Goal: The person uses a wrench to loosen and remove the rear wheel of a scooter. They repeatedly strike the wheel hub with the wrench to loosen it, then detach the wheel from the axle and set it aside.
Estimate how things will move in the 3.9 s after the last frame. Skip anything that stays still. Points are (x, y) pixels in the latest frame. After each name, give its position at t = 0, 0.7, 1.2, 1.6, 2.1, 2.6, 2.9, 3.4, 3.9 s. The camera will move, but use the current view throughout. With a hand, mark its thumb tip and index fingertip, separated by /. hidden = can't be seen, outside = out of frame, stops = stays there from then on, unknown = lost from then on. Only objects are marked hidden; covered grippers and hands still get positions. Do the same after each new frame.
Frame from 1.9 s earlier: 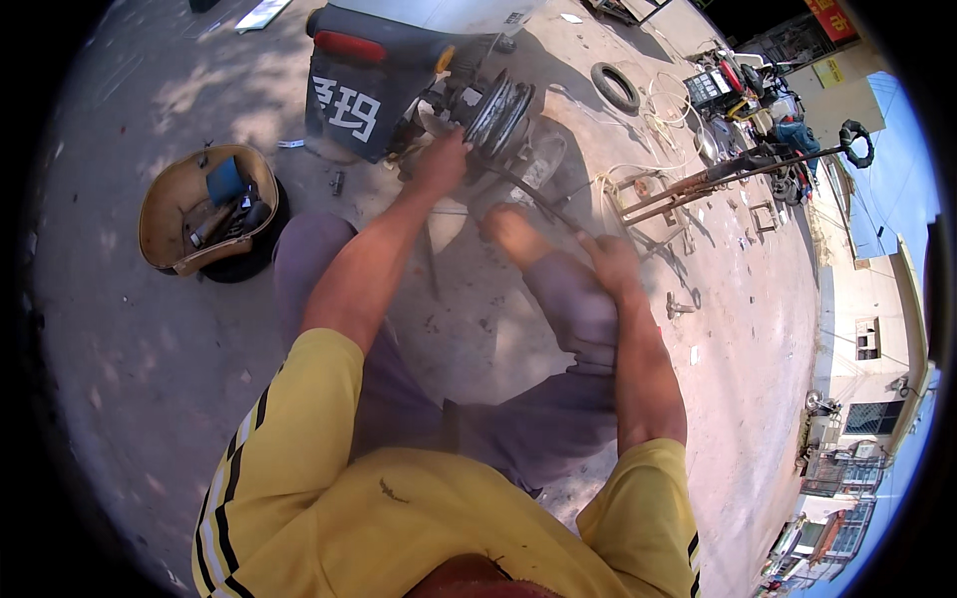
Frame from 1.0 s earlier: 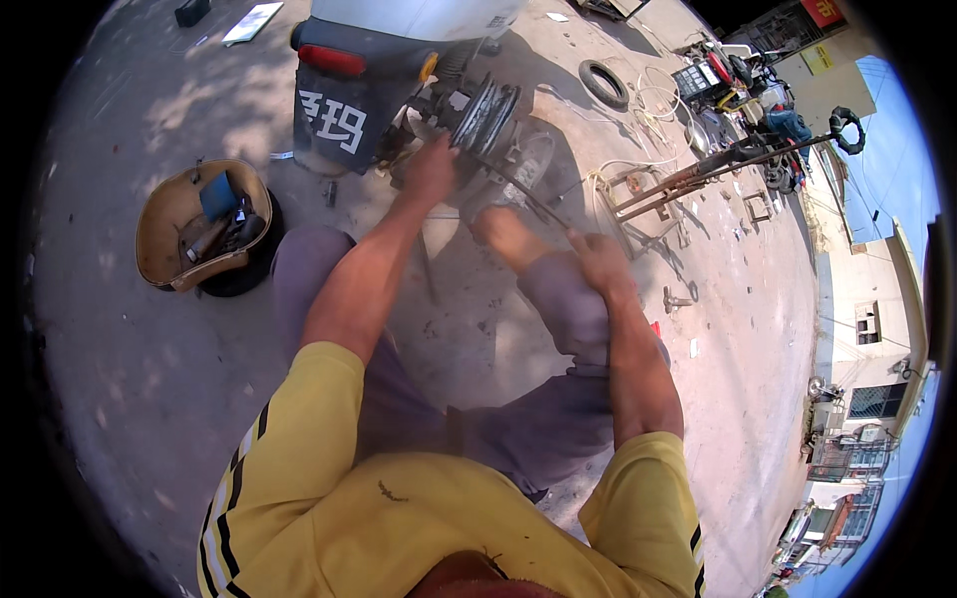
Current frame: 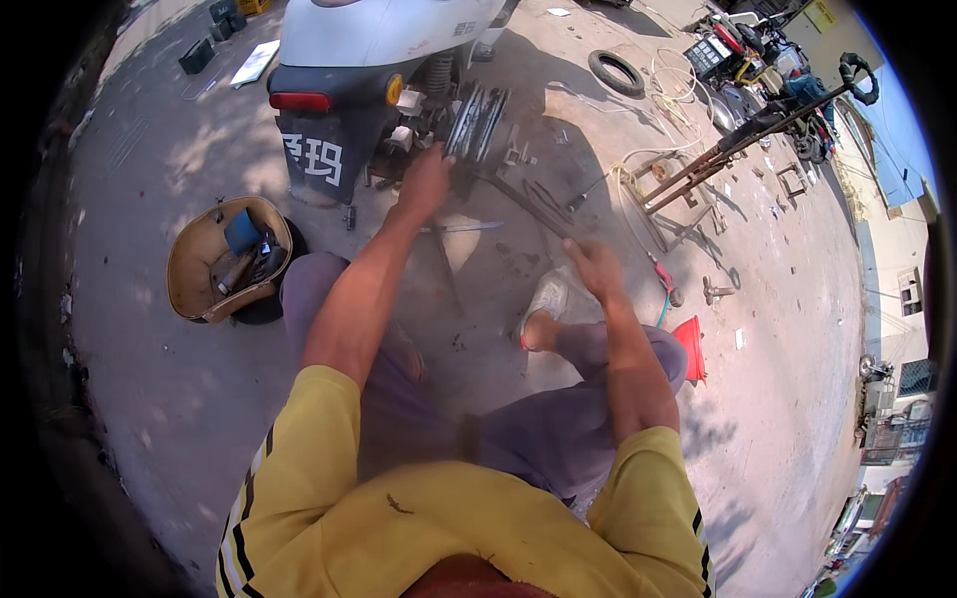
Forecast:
long black double-ended wrench: (544, 220) (540, 221) (541, 221) (556, 204) (551, 202) (553, 204) (553, 210) (568, 228) (574, 233)
left hand: (451, 156)/(438, 145) (441, 158)/(430, 147) (447, 159)/(439, 151) (459, 152)/(451, 145) (457, 155)/(451, 147) (460, 156)/(453, 147) (460, 156)/(451, 145) (446, 164)/(439, 154) (442, 196)/(429, 187)
right hand: (566, 242)/(579, 255) (563, 239)/(580, 253) (569, 245)/(586, 261) (586, 227)/(606, 247) (583, 230)/(607, 242) (585, 234)/(608, 249) (584, 238)/(605, 254) (581, 251)/(599, 266) (589, 263)/(609, 281)

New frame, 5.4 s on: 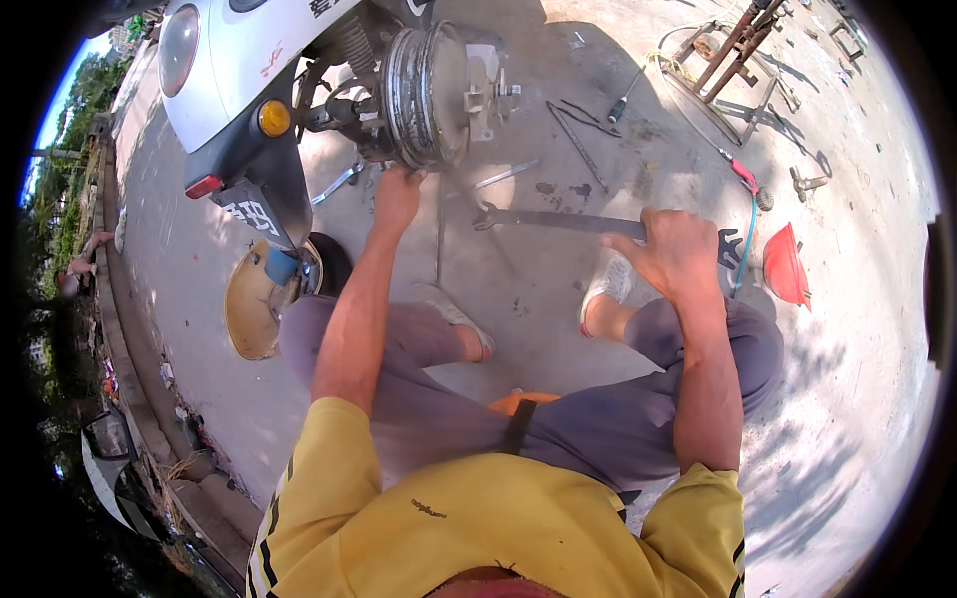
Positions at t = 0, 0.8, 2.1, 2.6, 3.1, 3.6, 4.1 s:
long black double-ended wrench: (606, 226) (593, 192) (575, 155) (574, 145) (568, 153) (570, 155) (568, 136)
silver scooter wheel rim and hub: (431, 96) (406, 113) (440, 88) (445, 88) (444, 89) (450, 86) (454, 74)
left hand: (423, 172)/(419, 165) (411, 183)/(410, 170) (423, 160)/(415, 156) (432, 152)/(423, 150) (433, 151)/(426, 153) (443, 144)/(429, 142) (453, 135)/(437, 132)
right hand: (609, 245)/(658, 243) (604, 209)/(642, 205) (594, 168)/(641, 176) (603, 159)/(648, 165) (599, 169)/(642, 176) (598, 178)/(640, 185) (607, 164)/(647, 161)

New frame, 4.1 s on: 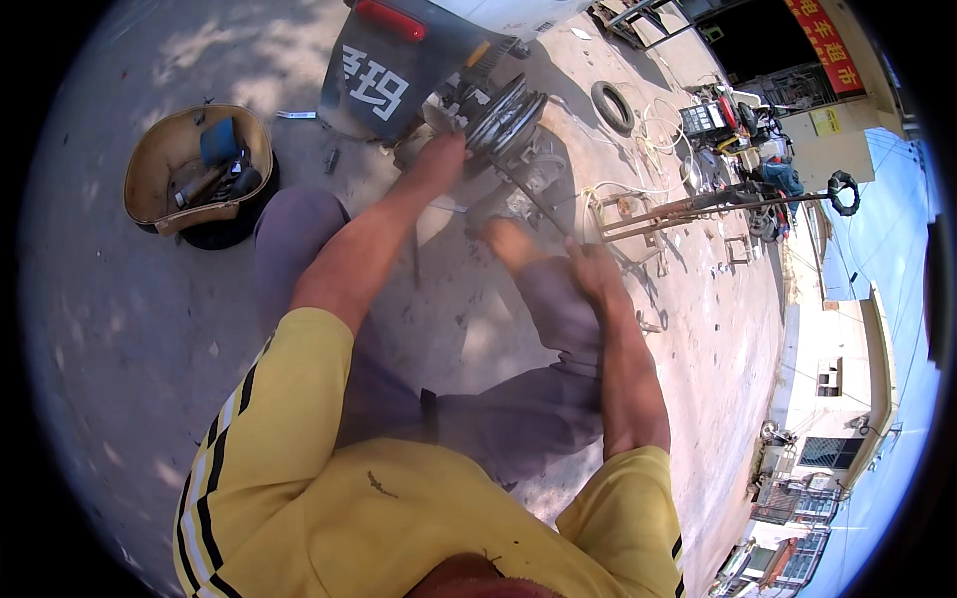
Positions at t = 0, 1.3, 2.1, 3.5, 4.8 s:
long black double-ended wrench: (544, 211) (532, 227) (550, 235) (545, 248) (551, 237)
left hand: (469, 156)/(457, 144) (460, 152)/(445, 145) (459, 139)/(449, 126) (457, 149)/(442, 142) (465, 149)/(454, 132)
right hand: (565, 241)/(579, 254) (565, 237)/(562, 263) (577, 257)/(567, 285) (564, 269)/(551, 298) (565, 265)/(542, 294)

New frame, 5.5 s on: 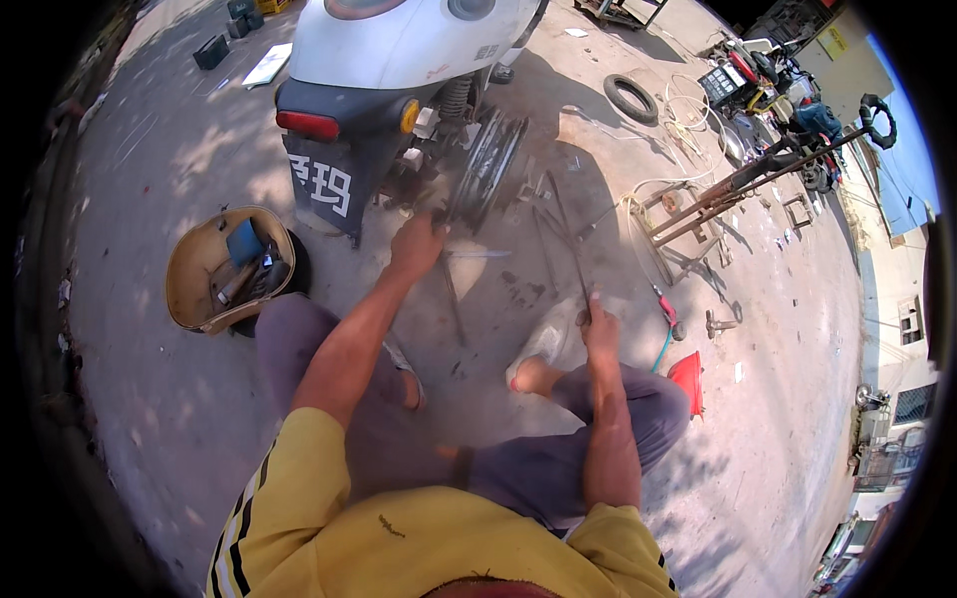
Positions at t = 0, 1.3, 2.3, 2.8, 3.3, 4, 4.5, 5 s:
long black double-ended wrench: (577, 262) (662, 229) (684, 281) (653, 240) (531, 319) (507, 304) (500, 295) (506, 301)
small metal hand tool: hidden (456, 365) (442, 297) (434, 255) (450, 211) (442, 224) hidden hidden
orange folding stool with black straps: (453, 454) hidden (417, 439) (401, 428) stops
left hand: (444, 228)/(431, 221) (459, 389)/(454, 383) (402, 447)/(387, 455) (441, 262)/(435, 240) (461, 224)/(458, 200) (446, 233)/(442, 208) (445, 237)/(442, 212) (445, 214)/(448, 204)
right hand: (594, 291)/(578, 324) (669, 252)/(632, 274) (698, 283)/(665, 297) (648, 278)/(603, 291) (530, 357)/(498, 375) (509, 337)/(479, 357) stops

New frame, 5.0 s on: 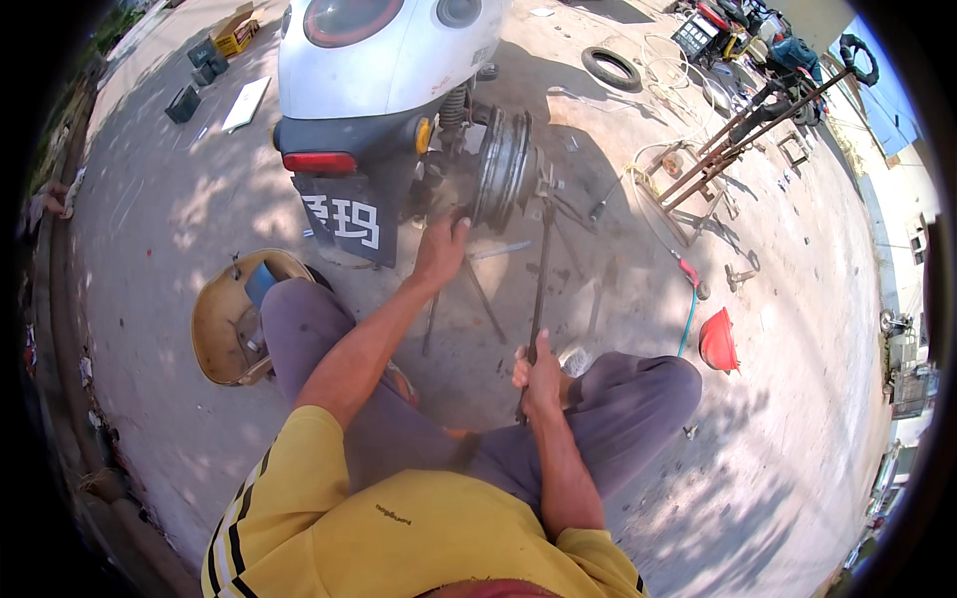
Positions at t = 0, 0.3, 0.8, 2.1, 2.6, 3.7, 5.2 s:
long black double-ended wrench: (540, 296) (540, 296) (537, 301) (539, 311) (495, 316) (371, 263) hidden
small metal hand tool: hidden hidden hidden hidden (479, 311) (484, 340) (533, 173)
left hand: (465, 222)/(465, 211) (467, 215)/(467, 209) (465, 221)/(461, 212) (481, 198)/(473, 184) (481, 304)/(484, 303) (374, 270)/(374, 260) unknown
right hand: (545, 331)/(520, 355) (547, 333)/(522, 357) (543, 332)/(521, 358) (542, 348)/(526, 366) (492, 351)/(484, 356) (473, 335)/(473, 333) (519, 178)/(529, 184)

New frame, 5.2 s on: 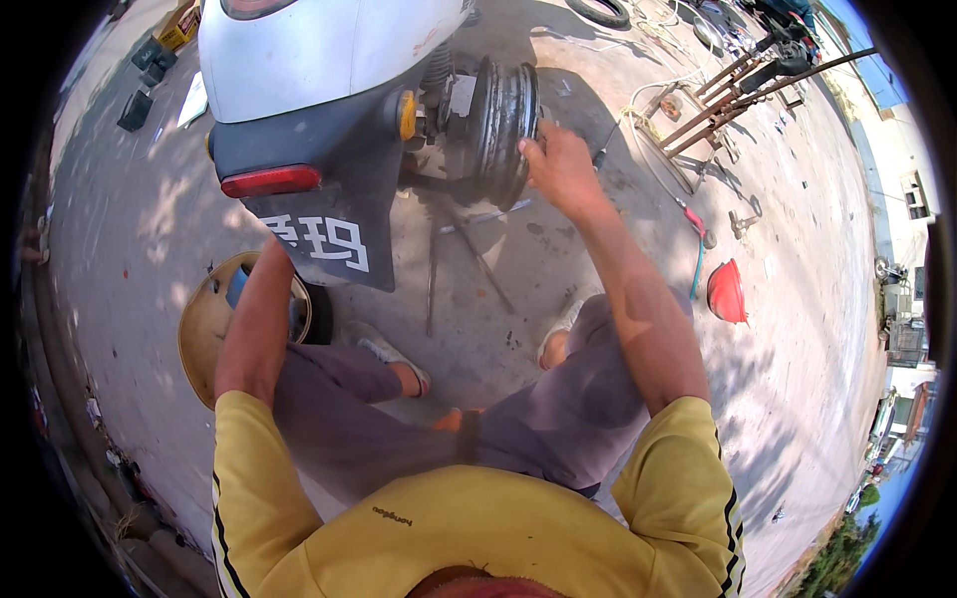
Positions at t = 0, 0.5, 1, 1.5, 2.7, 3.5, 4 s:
long black double-ended wrench: hidden hidden hidden (271, 205) (271, 209) (397, 205) (395, 194)
small metal hand tool: (538, 135) (535, 134) (533, 128) hidden hidden (554, 171) (487, 273)
right hand: (523, 142)/(533, 147) (518, 142)/(528, 146) (519, 133)/(524, 132) (524, 123)/(536, 132) (528, 122)/(541, 133) (534, 172)/(539, 161) (478, 284)/(479, 273)

